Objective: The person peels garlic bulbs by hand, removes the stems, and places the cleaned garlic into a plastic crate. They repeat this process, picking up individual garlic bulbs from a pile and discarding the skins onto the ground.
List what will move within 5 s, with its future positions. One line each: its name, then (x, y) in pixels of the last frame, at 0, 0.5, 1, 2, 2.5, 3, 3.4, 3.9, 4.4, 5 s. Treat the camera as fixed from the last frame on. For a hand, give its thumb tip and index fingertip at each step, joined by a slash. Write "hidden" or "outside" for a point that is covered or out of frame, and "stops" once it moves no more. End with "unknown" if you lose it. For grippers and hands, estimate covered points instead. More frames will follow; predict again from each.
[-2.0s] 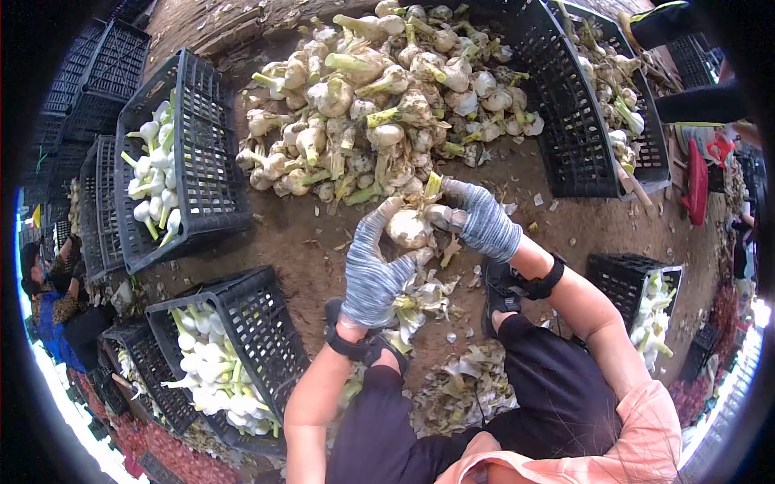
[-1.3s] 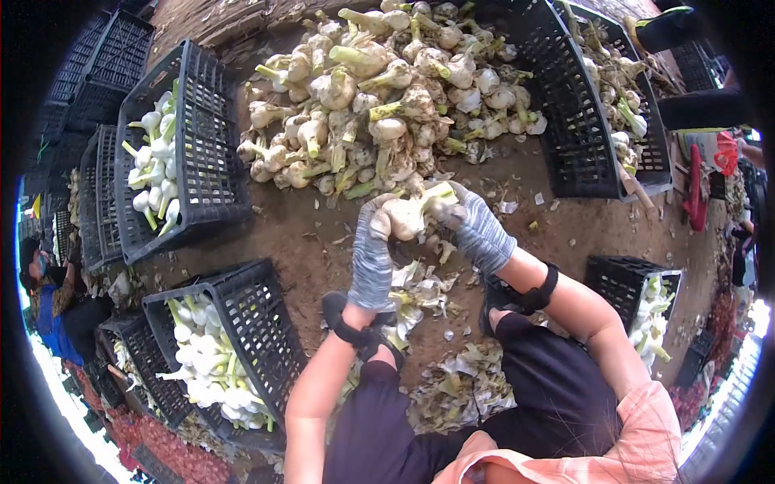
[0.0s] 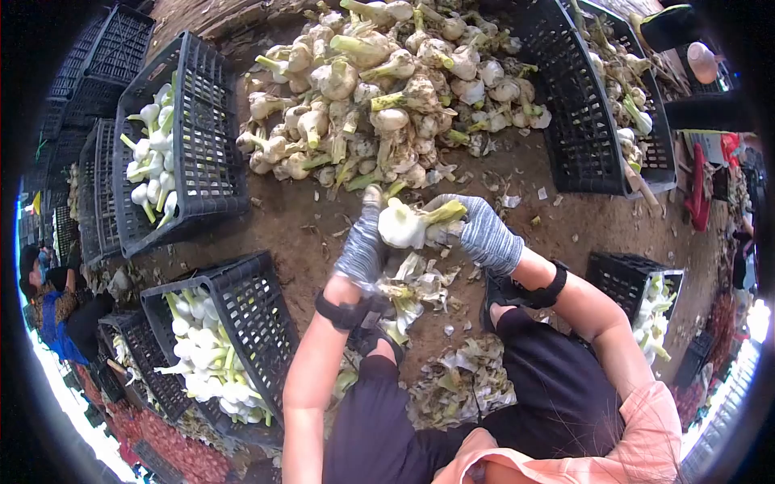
garlic bulb with stem: (402, 225) (414, 228) (406, 232) (401, 237) (387, 238) (268, 311) hidden hidden hidden hidden
garlic bulb with stem: (390, 120) (390, 120) (390, 120) (390, 120) (390, 120) (390, 120) (390, 120) (387, 127) (408, 216) (418, 222)
left hand: (374, 190)/(416, 220) (408, 223)/(399, 205) (378, 230)/(389, 212) (376, 228)/(391, 213) (363, 230)/(371, 227) (258, 315)/(246, 309) (283, 269)/(262, 252) (401, 140)/(391, 119) (436, 241)/(394, 187) (433, 245)/(405, 196)
right hand: (431, 234)/(422, 219) (442, 224)/(433, 208) (440, 263)/(427, 241) (441, 275)/(429, 266) (399, 267)/(402, 242) (422, 247)/(420, 236) (425, 198)/(424, 179) (425, 193)/(432, 176) (440, 186)/(434, 178) (445, 210)/(437, 194)

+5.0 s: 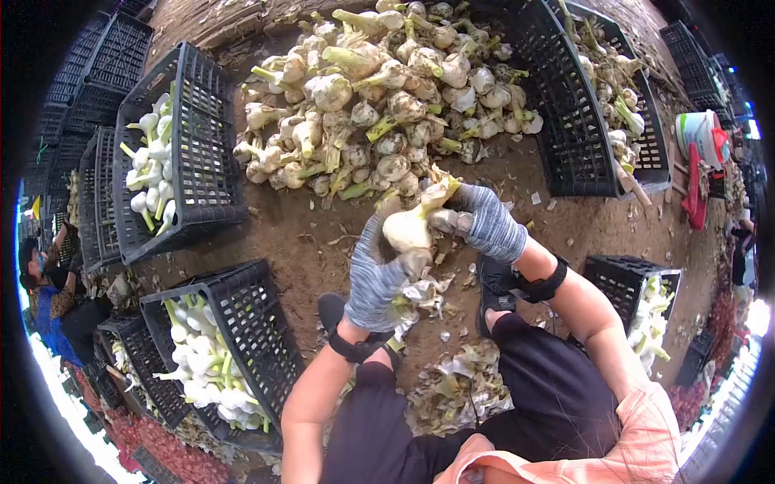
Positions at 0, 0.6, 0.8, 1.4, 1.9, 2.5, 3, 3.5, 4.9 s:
garlic bulb with stem: (408, 229) (404, 228) (406, 228) (388, 225) (412, 227) (397, 229) (312, 211) hidden hidden
large garlic bulb with stem: (407, 106) (407, 106) (407, 106) (407, 106) (407, 106) (407, 106) (407, 106) (407, 106) (397, 177)
left hand: (422, 251)/(395, 203) (388, 231)/(394, 207) (377, 226)/(401, 208) (368, 214)/(383, 204) (418, 232)/(398, 211) (362, 219)/(374, 205) (282, 214)/(295, 202) (341, 178)/(322, 153) (398, 187)/(387, 155)
right hand: (434, 216)/(426, 201) (427, 214)/(421, 212) (432, 214)/(426, 211) (421, 244)/(414, 220) (437, 236)/(423, 207) (429, 268)/(419, 257) (464, 275)/(452, 257) (425, 144)/(424, 116) (425, 162)/(420, 149)

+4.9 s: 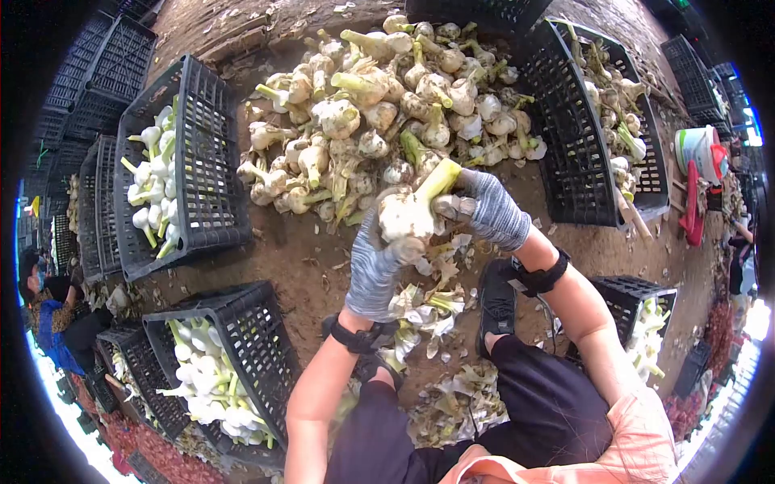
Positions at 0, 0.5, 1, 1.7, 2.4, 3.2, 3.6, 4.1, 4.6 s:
large garlic bulb with stem: (407, 217) (400, 231) (385, 254) (410, 243) (405, 245) (405, 274) (378, 241) (377, 240) (380, 247)
left hand: (409, 229)/(397, 193) (362, 213)/(391, 204) (344, 229)/(384, 230) (436, 282)/(393, 218) (389, 253)/(364, 225) (389, 281)/(398, 266) (356, 246)/(373, 232) (353, 242)/(352, 236) (355, 248)/(350, 243)
right hand: (436, 202)/(430, 188) (431, 235)/(425, 215) (456, 260)/(445, 245) (431, 230)/(429, 227) (439, 251)/(432, 234) (445, 223)/(425, 233) (444, 334)/(438, 325) (444, 276)/(439, 242) (420, 258)/(418, 233)

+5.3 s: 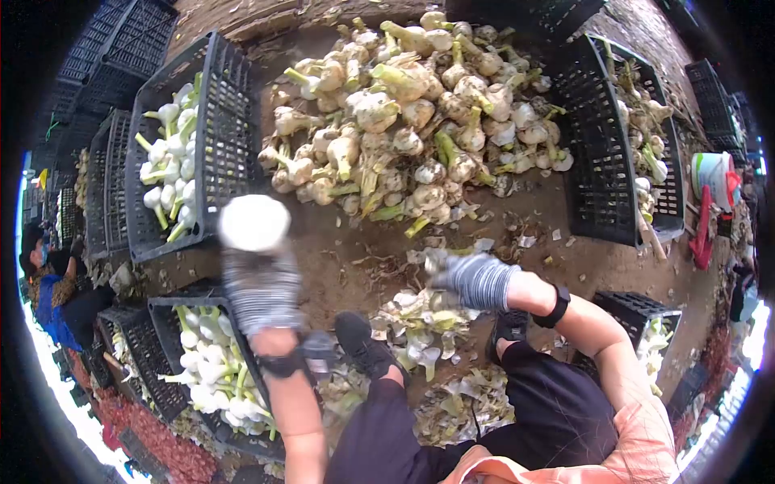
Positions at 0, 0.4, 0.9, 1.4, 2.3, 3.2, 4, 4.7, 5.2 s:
large garlic bulb with stem: (254, 224) (170, 187) stops
garlic bulb with stem: (461, 167) (450, 150) (443, 231) (444, 250) (453, 269) (413, 244) (431, 251) (408, 256) (175, 235)
left hand: (230, 233)/(244, 215) (330, 211)/(335, 198) (469, 259)/(432, 204) (432, 262)/(441, 231) (451, 266)/(444, 247) (387, 235)/(393, 240) (420, 251)/(404, 245) (367, 249)/(386, 239) (173, 273)/(190, 215)
right hand: (430, 305)/(423, 280) (448, 149)/(457, 136) (464, 210)/(458, 210) (472, 246)/(464, 231) (482, 227)/(474, 223) (472, 259)/(474, 234) (455, 258)/(458, 241) (459, 262)/(453, 254) (483, 166)/(489, 150)

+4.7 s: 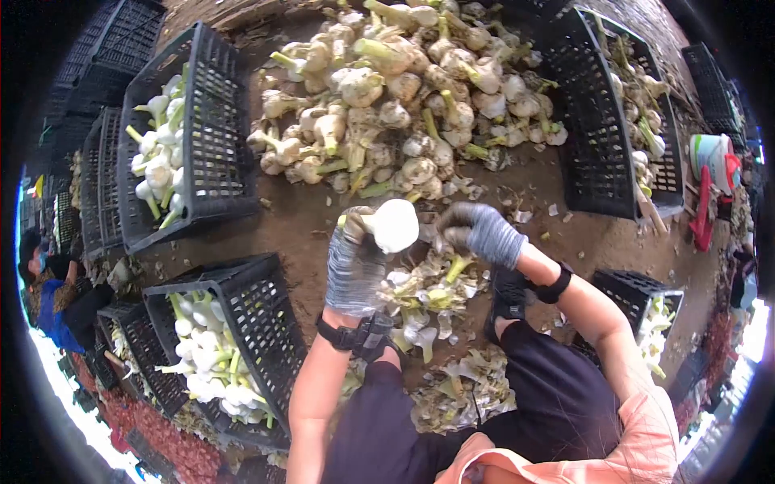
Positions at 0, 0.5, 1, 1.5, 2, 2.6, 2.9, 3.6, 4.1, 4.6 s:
garlic bulb with stem: (394, 225) (158, 213) stops
garlic bulb with stem: (460, 116) (460, 116) (434, 151) (422, 201) (429, 210) (438, 235) (431, 236) (435, 235) (410, 222) (406, 251)
left hand: (350, 217)/(371, 209) (155, 249)/(171, 190) (436, 219)/(389, 167) (395, 202)/(425, 189) (398, 205)/(389, 192) (426, 232)/(422, 218) (410, 233)/(413, 219) (416, 237)/(426, 218) (382, 224)/(394, 213) (381, 241)/(392, 227)
right hand: (451, 235)/(444, 227) (471, 135)/(477, 119) (449, 138)/(445, 140) (447, 198)/(442, 184) (453, 218)/(450, 195) (457, 197)/(449, 185) (452, 231)/(449, 219) (456, 221)/(452, 213) (470, 288)/(451, 285) (428, 252)/(430, 240)

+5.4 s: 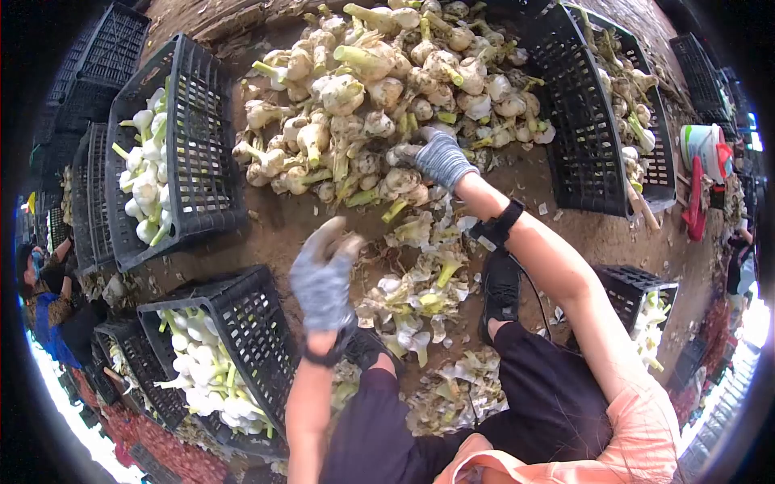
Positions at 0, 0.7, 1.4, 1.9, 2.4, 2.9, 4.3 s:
garlic bulb with stem: (401, 155) (402, 212) (414, 228) (400, 222) (395, 231) (416, 253) (409, 264)
left hand: (353, 239)/(336, 221) (422, 235)/(390, 188) (411, 242)/(412, 203) (422, 244)/(383, 193) (365, 218)/(378, 199) (405, 242)/(401, 230) (382, 247)/(382, 231)
right hand: (398, 150)/(420, 137) (419, 190)/(415, 183) (432, 205)/(427, 191) (430, 217)/(421, 209) (434, 232)/(423, 214) (457, 211)/(437, 211) (440, 283)/(434, 276)

